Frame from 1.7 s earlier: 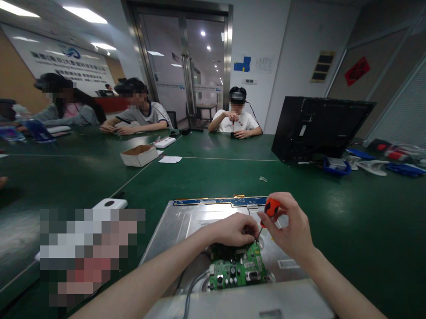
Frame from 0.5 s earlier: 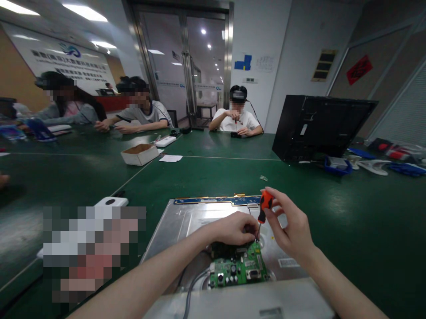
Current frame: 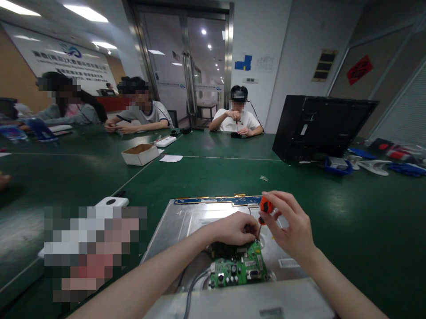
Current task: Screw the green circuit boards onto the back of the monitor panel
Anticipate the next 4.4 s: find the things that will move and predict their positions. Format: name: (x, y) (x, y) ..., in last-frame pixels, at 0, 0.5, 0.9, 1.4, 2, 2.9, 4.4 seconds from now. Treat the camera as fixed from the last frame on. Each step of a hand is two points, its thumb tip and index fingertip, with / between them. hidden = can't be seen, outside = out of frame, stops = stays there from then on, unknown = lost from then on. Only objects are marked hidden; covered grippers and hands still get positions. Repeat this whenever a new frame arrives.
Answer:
orange and black screwdriver: (265, 211) (273, 214) (263, 206) (268, 210) stops
right hand: (267, 210)/(262, 197) (265, 213)/(275, 200) (270, 210)/(262, 193) (266, 211)/(266, 196) (265, 212)/(272, 196) (267, 211)/(269, 195) (264, 211)/(267, 194)

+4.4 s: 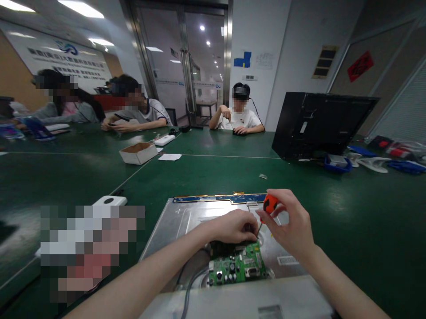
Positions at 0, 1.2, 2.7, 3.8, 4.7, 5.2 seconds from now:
orange and black screwdriver: (268, 209) (266, 208) (271, 209) (310, 229) (300, 224) (296, 225)
left hand: (255, 241)/(256, 240) (255, 242)/(259, 241) (250, 231)/(255, 229) (224, 223)/(225, 228) (259, 273)/(274, 276) (257, 277)/(272, 277)
right hand: (262, 209)/(265, 192) (262, 211)/(265, 191) (268, 211)/(274, 190) (305, 223)/(306, 203) (294, 224)/(297, 203) (290, 226)/(293, 204)

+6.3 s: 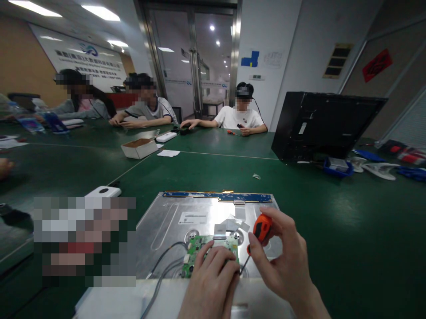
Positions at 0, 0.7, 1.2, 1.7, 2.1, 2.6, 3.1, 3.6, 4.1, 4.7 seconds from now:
orange and black screwdriver: (258, 235) (253, 238) (251, 244) stops
right hand: (255, 235)/(259, 212) (250, 239)/(252, 218) (251, 250)/(247, 230) (249, 255)/(250, 227) (246, 253)/(246, 229) (249, 255)/(247, 224) (246, 249)/(242, 222) (244, 246)/(243, 224) (251, 249)/(245, 221) (246, 249)/(242, 221)

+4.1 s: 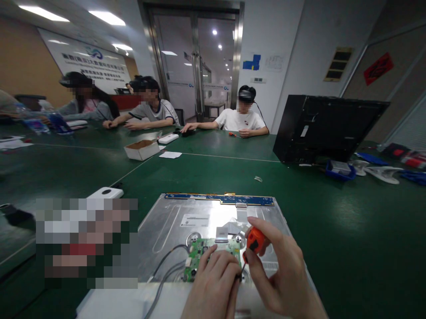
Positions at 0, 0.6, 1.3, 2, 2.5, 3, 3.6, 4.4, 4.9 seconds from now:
right hand: (255, 253)/(249, 225) (251, 253)/(247, 224) (248, 253)/(248, 229) (246, 248)/(244, 227) (253, 253)/(247, 224) stops

